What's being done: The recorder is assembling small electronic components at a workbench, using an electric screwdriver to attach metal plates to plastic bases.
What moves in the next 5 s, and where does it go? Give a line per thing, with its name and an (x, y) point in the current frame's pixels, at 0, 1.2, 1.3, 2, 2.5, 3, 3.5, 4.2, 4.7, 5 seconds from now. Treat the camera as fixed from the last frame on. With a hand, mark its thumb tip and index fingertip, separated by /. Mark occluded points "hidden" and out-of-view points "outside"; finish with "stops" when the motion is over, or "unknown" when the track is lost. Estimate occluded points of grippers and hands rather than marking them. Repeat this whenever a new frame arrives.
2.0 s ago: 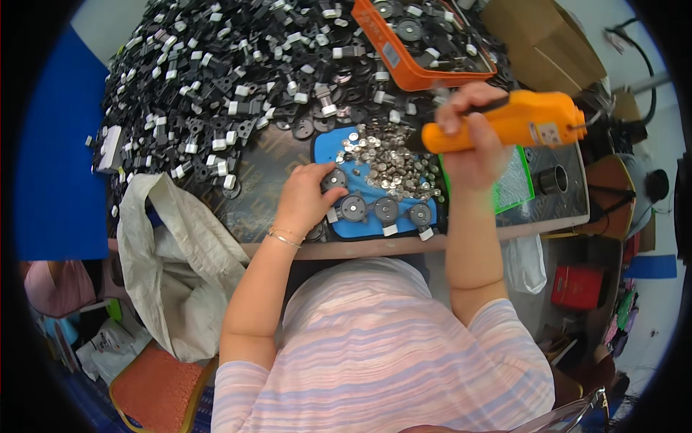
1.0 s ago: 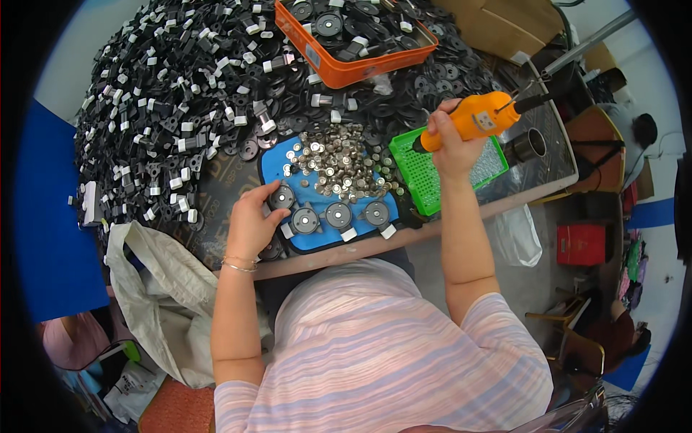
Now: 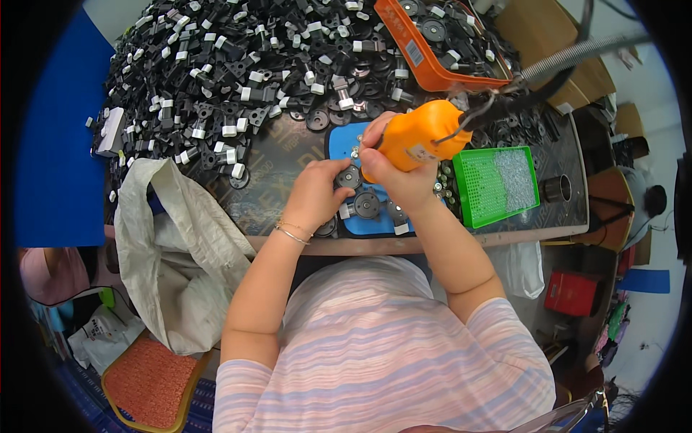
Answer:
orange electric screwdriver: (419, 135) (532, 158) (532, 157) (481, 166) (402, 131) (495, 128) (535, 165) (530, 161) (507, 188) (449, 180)
left hand: (348, 195)/(347, 164) (335, 192)/(332, 160) (335, 192)/(332, 159) (350, 192)/(346, 162) (353, 193)/(351, 167) (354, 192)/(351, 164) (360, 220)/(350, 182) (359, 222)/(350, 192) (364, 223)/(357, 194) (364, 222)/(359, 193)
right hand: (359, 155)/(369, 138) (503, 142)/(516, 138) (503, 142)/(516, 138) (423, 162)/(438, 150) (347, 148)/(355, 134) (453, 140)/(454, 105) (512, 146)/(525, 141) (505, 143)/(518, 141) (452, 186)/(462, 175) (388, 185)/(402, 170)

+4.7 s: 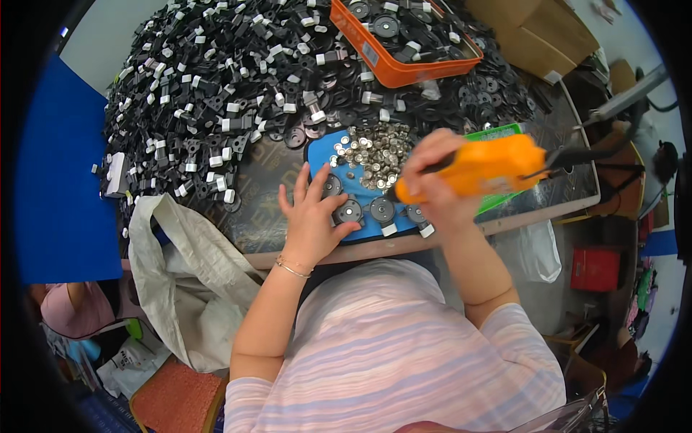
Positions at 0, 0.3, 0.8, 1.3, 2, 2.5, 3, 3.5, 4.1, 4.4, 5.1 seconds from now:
orange electric screwdriver: (476, 170) (411, 173) (399, 160) (525, 142) (523, 134) (440, 178) (410, 188) (442, 173) (526, 136) (520, 129) (452, 172)
left hand: (354, 229)/(344, 202) (354, 228)/(345, 201) (356, 227)/(347, 201) (356, 230)/(341, 208) (355, 228)/(340, 207) (360, 228)/(344, 205) (360, 222)/(347, 205) (349, 220)/(340, 208) (348, 227)/(345, 194) (346, 237)/(351, 205) (351, 239)/(355, 211)
right hand: (415, 180)/(422, 166) (351, 189)/(360, 172) (347, 200)/(351, 180) (491, 129)/(505, 122) (490, 121)/(504, 116) (376, 204)/(385, 183) (350, 216)/(358, 202) (380, 216)/(383, 190) (495, 124)/(507, 116) (489, 120)/(500, 113) (387, 203)/(393, 178)

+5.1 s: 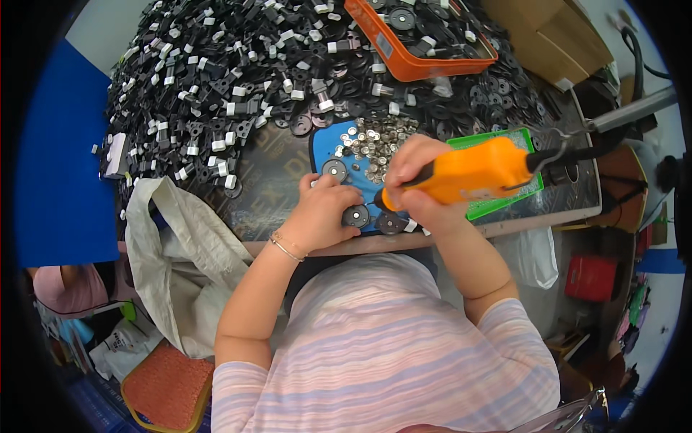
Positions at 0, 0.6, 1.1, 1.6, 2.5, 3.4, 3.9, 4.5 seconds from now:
orange electric screwdriver: (463, 174) (399, 179) (541, 159) (485, 103) (551, 161) (538, 147) (514, 177) (436, 201)
green plastic screw tray: (495, 173) (495, 173) (495, 173) (482, 170) (472, 167) (469, 160) stops
black disc assembly with white clip: (356, 216) (353, 214) (357, 216) (363, 200) stops
black disc assembly with white clip: hidden hidden hidden (308, 225) (324, 234) (351, 230) (358, 228) (359, 229)
left hand: (353, 232)/(359, 205) (358, 228)/(357, 203) (355, 232)/(360, 203) (323, 247)/(311, 206) (310, 246)/(307, 231) (335, 243)/(336, 225) (363, 244)/(354, 211) (364, 245)/(358, 219)
right hand: (394, 201)/(402, 175) (340, 210)/(350, 198) (500, 154)/(510, 137) (441, 99)/(461, 85) (524, 142)/(536, 137) (507, 131)/(521, 126) (490, 183)/(483, 161) (368, 228)/(378, 205)

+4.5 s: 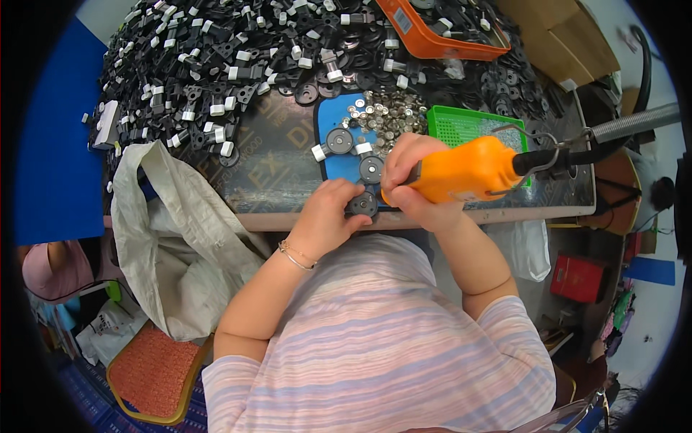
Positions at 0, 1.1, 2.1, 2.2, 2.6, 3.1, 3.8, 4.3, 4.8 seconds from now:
orange electric screwdriver: (456, 173) (506, 172) (501, 169) (501, 170) (498, 176) (492, 182) (442, 185) (445, 183) (533, 138)
left hand: (365, 222)/(360, 194) (369, 202)/(365, 198) (354, 202)/(356, 193) (354, 201)/(355, 183) (357, 201)/(355, 172) (356, 201)/(359, 173) (371, 218)/(360, 190) (372, 217)/(361, 192) (368, 221)/(353, 193)
right hand: (384, 198)/(395, 174) (473, 200)/(465, 163) (469, 199)/(462, 158) (464, 201)/(463, 159) (458, 208)/(456, 166) (447, 211)/(442, 171) (365, 216)/(374, 192) (378, 231)/(379, 201) (499, 124)/(515, 117)

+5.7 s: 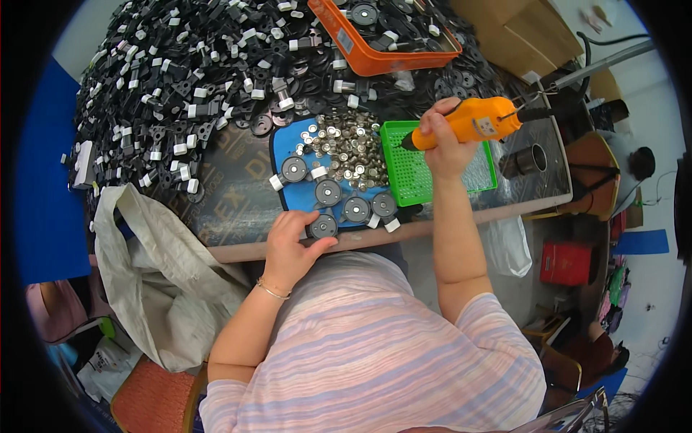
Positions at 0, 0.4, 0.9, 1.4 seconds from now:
orange electric screwdriver: (468, 122) (480, 196) (408, 220) (485, 202)
right hand: (431, 116)/(444, 107) (452, 212)/(449, 180) (347, 247)/(354, 225) (462, 256)/(451, 214)

